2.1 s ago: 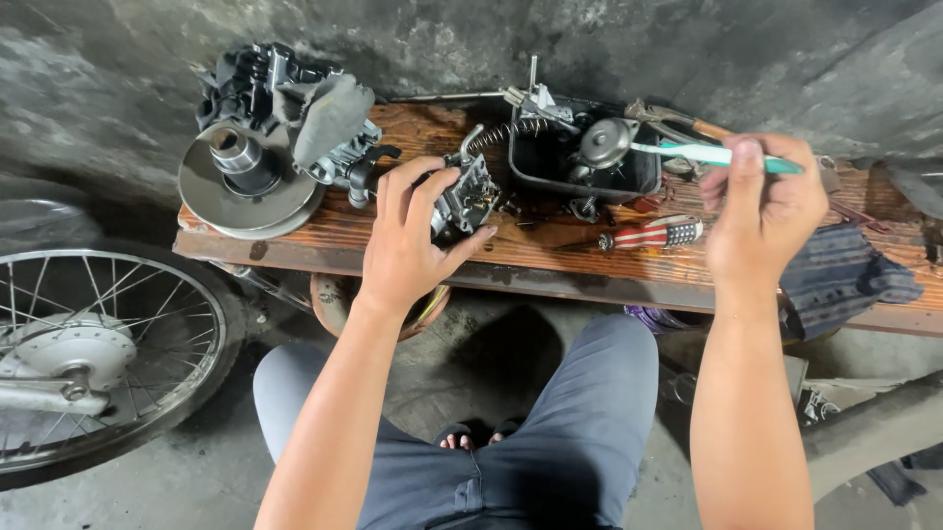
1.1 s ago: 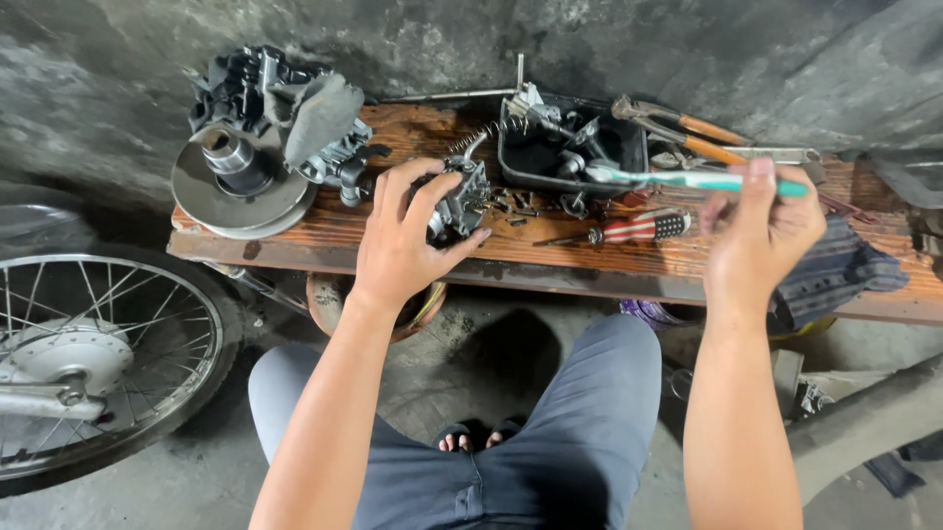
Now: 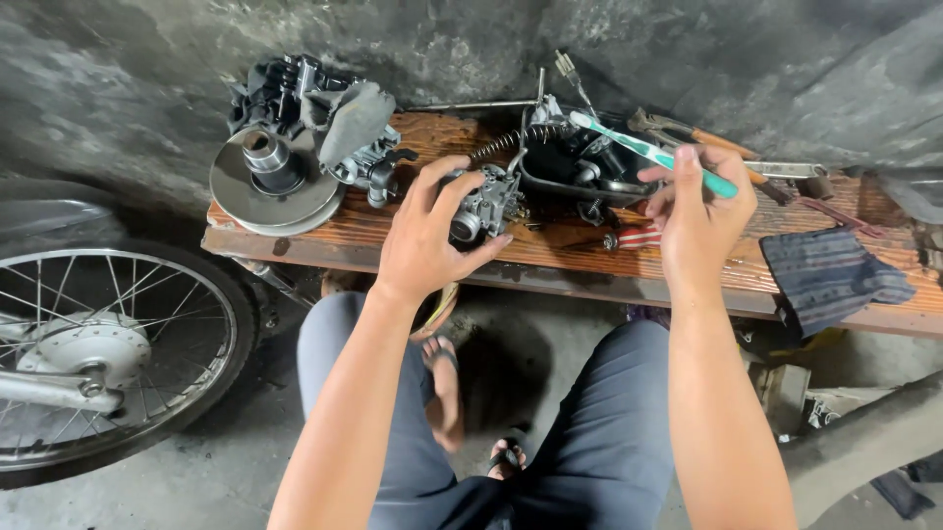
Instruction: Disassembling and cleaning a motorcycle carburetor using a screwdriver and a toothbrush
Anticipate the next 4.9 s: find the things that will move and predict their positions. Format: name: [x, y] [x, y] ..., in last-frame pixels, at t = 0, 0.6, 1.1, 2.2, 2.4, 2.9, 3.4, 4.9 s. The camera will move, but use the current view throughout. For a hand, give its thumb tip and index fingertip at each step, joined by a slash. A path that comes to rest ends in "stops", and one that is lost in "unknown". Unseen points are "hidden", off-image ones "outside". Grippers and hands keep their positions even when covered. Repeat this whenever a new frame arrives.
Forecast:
silver carburetor body: [485, 205] [491, 199] [487, 197] [565, 98] [574, 123] [549, 116] stops
green and white toothbrush: [653, 153] [653, 158] [647, 160] [654, 171] [656, 170] [708, 164] [666, 162] [642, 159]
left hand: [503, 233]/[482, 178] [510, 241]/[475, 143] [497, 242]/[473, 142] [580, 150]/[555, 43] [590, 165]/[559, 70] [562, 151]/[522, 64] stops
right hand: [690, 145]/[683, 153] [687, 124]/[662, 152] [657, 147]/[652, 157] [638, 162]/[632, 158] [639, 165]/[635, 156] [744, 159]/[734, 168] [709, 169]/[698, 167] [679, 171]/[666, 160]

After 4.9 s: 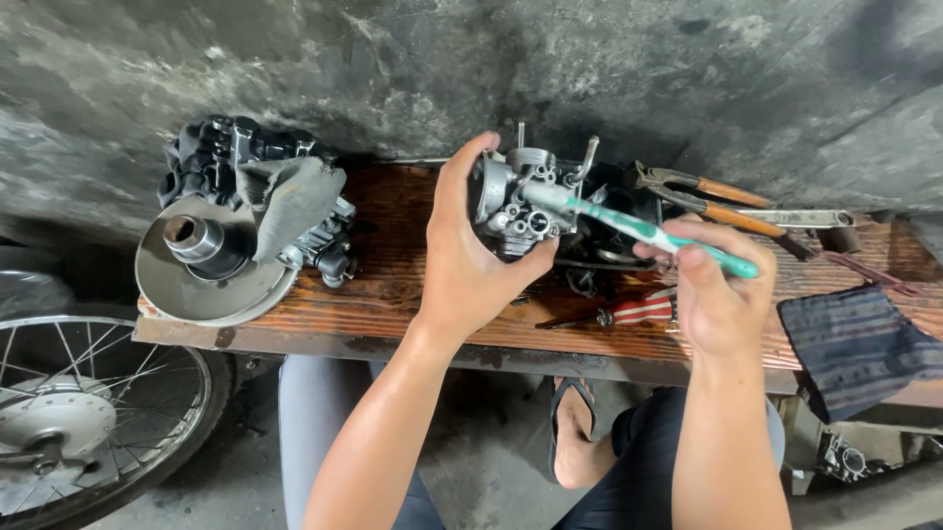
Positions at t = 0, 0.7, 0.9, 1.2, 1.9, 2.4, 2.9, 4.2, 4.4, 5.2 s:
green and white toothbrush: [641, 230] [640, 232] [633, 228] [648, 230] [666, 231] [670, 242] [705, 222] [688, 237] [718, 219] [668, 239]
right hand: [685, 250]/[670, 230] [689, 242]/[670, 227] [676, 246]/[662, 226] [701, 245]/[684, 231] [712, 249]/[697, 233] [718, 257]/[700, 243] [753, 240]/[735, 228] [714, 229]/[708, 228] [775, 234]/[753, 231] [718, 256]/[702, 242]

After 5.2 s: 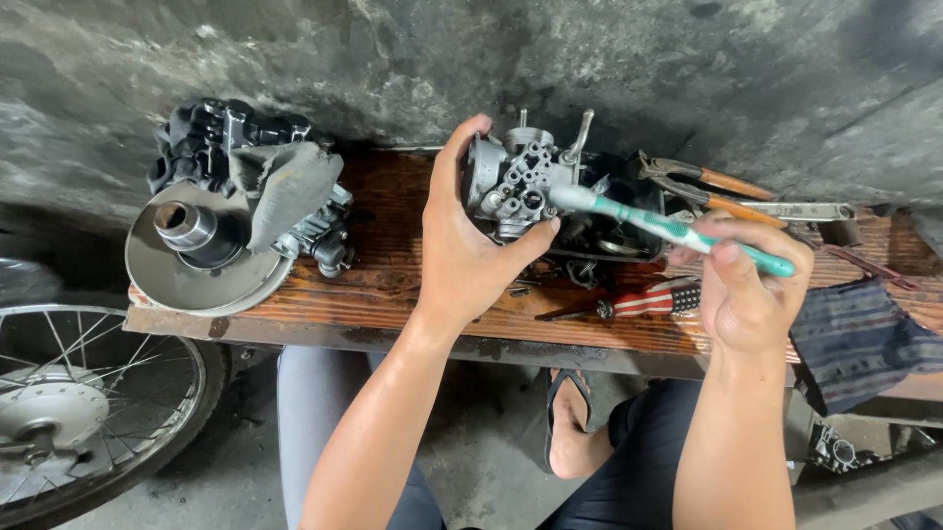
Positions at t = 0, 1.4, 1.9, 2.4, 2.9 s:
silver carburetor body: [520, 181] [517, 177] [530, 177] [560, 221] [564, 226]
green and white toothbrush: [672, 230] [683, 242] [670, 237] [692, 196] [661, 202]
left hand: [548, 220]/[484, 122] [550, 220]/[482, 117] [555, 223]/[502, 121] [547, 270]/[551, 159] [546, 264]/[552, 170]
right hand: [723, 247]/[706, 234] [705, 237]/[696, 231] [677, 228]/[669, 223] [758, 203]/[732, 196] [714, 215]/[697, 199]

